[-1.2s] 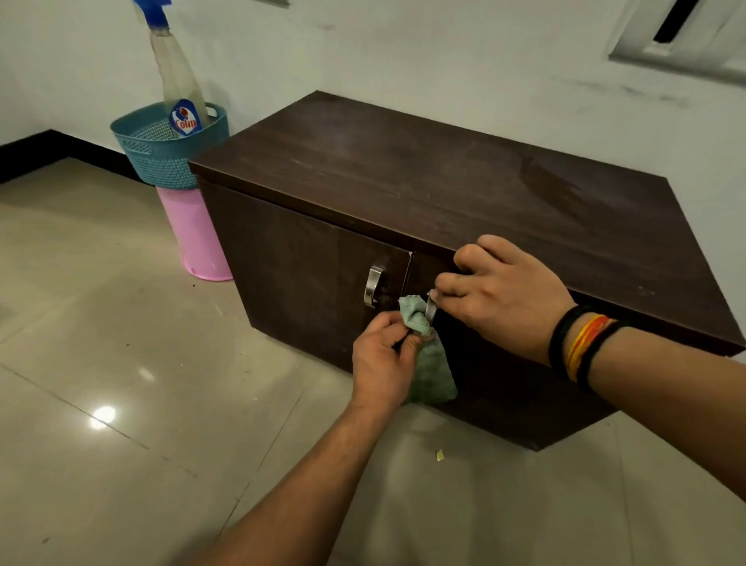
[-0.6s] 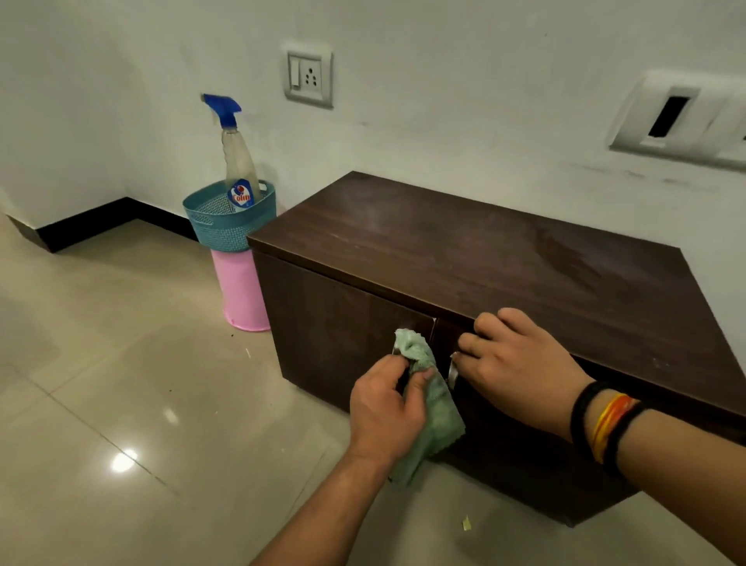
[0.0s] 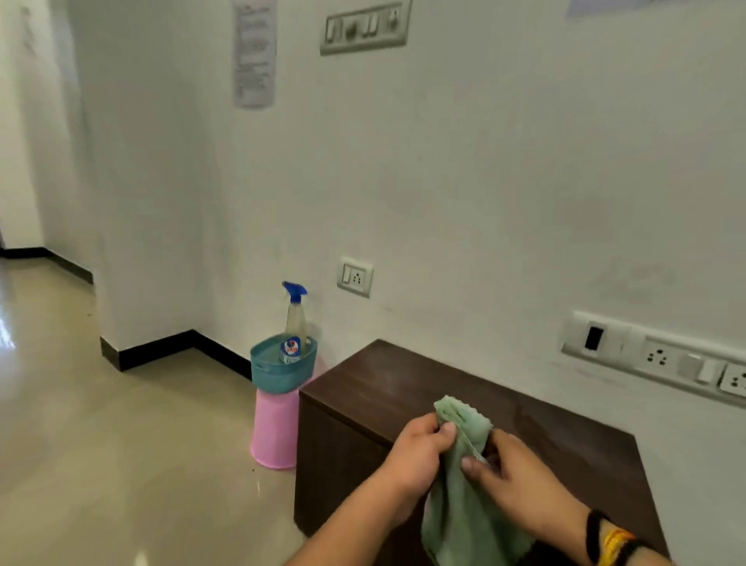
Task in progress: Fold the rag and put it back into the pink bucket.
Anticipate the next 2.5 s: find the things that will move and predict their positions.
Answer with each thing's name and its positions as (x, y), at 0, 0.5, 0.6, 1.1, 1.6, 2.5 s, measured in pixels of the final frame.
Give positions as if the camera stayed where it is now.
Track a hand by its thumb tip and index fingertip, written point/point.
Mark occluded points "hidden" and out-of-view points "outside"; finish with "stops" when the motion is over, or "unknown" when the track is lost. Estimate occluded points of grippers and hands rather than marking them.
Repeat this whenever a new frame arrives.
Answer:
green rag: (463, 490) (621, 529) (575, 516) (500, 402) (459, 357) (340, 331)
left hand: (454, 427)/(473, 435) (548, 393)/(564, 390) (495, 372)/(538, 381) (449, 355)/(466, 355) (426, 303)/(432, 304) (320, 318)/(324, 312)
right hand: (456, 465)/(459, 449) (567, 429)/(543, 413) (590, 424)/(561, 421) (524, 324)/(507, 343) (454, 323)/(444, 322) (379, 307)/(359, 316)

